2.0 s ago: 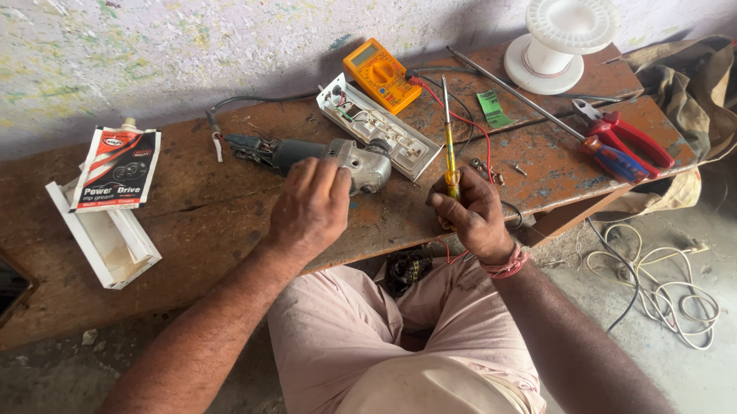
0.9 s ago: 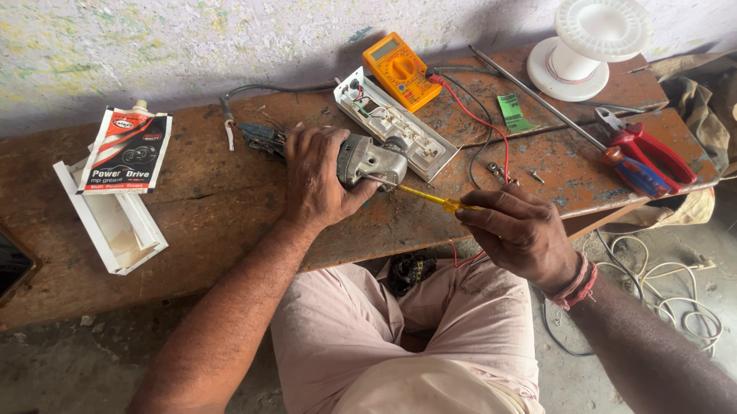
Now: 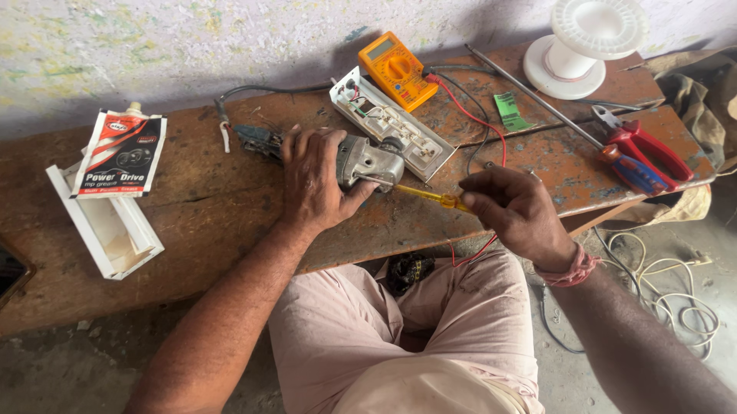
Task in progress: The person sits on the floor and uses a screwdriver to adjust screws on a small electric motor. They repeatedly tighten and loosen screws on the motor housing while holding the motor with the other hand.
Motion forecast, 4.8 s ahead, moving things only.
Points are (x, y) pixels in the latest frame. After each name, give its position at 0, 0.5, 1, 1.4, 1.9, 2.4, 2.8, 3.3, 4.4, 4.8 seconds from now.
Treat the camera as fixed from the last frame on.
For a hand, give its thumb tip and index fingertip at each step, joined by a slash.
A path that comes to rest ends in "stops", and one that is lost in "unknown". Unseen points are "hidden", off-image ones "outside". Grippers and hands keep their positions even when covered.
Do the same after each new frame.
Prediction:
yellow-handled screwdriver: (438, 198) (447, 192) (445, 194) (443, 197) (438, 195) (439, 193) (439, 193) (438, 186) (422, 196) (553, 128)
right hand: (474, 207)/(467, 191) (490, 195)/(493, 174) (487, 200)/(487, 190) (479, 205)/(480, 201) (464, 209)/(472, 192) (464, 215)/(474, 199) (458, 195)/(461, 217) (459, 196)/(470, 188) (436, 200)/(452, 228) (564, 154)/(569, 143)

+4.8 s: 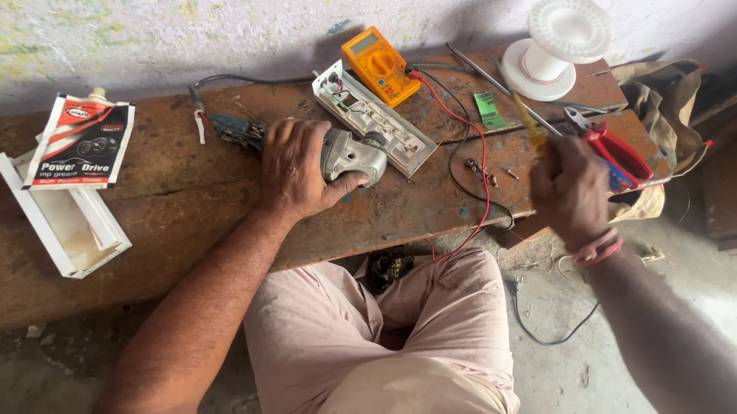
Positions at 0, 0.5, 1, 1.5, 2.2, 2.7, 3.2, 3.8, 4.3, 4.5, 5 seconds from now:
yellow-handled screwdriver: (533, 131) (524, 162) stops
long screwdriver with blue and orange handle: (539, 117) (539, 121) (566, 109) (477, 235) (488, 224) (501, 222) (498, 210) (495, 215) (492, 218) (488, 213) (495, 213)
left hand: (365, 180)/(327, 127) (367, 181)/(329, 124) (365, 181)/(328, 125) (365, 181)/(327, 124) (365, 182)/(328, 124) (364, 181)/(328, 125) (363, 181)/(328, 127) (370, 197)/(333, 125) stops
right hand: (543, 156)/(547, 146) (588, 175)/(595, 152) (613, 185)/(627, 177) (560, 283)/(568, 257) (566, 261)/(576, 240) (580, 247)/(589, 242) (575, 233)/(594, 227) (558, 241)/(572, 231) (557, 243)/(561, 245) (559, 240)/(559, 242) (557, 240)/(573, 228)

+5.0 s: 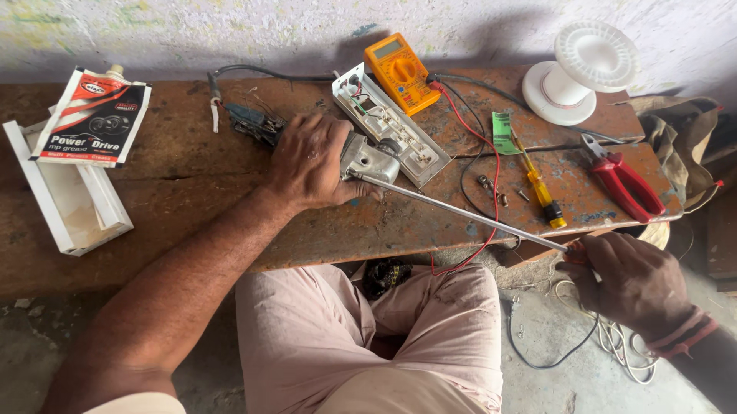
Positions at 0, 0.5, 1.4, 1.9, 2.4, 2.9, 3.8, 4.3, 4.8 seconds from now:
angle grinder motor with silver gear head: (318, 145) (317, 147) (288, 178) (320, 160) stops
long screwdriver with blue and orange handle: (504, 228) (505, 232) (530, 267) (510, 250) (515, 258) (508, 265) (517, 250) stops
left hand: (379, 199)/(349, 127) (381, 202)/(344, 134) (308, 248)/(324, 157) (346, 230)/(365, 140) (373, 230)/(360, 141) (374, 229)/(360, 139) (372, 230)/(360, 139) (373, 230)/(360, 139) (363, 230)/(377, 153)
right hand: (564, 261)/(581, 250) (563, 268)/(580, 253) (599, 332)/(614, 323) (568, 318)/(578, 305) (584, 330)/(588, 311) (577, 334)/(584, 317) (583, 311)/(598, 289) (579, 313)/(595, 288) (577, 310)/(595, 287)

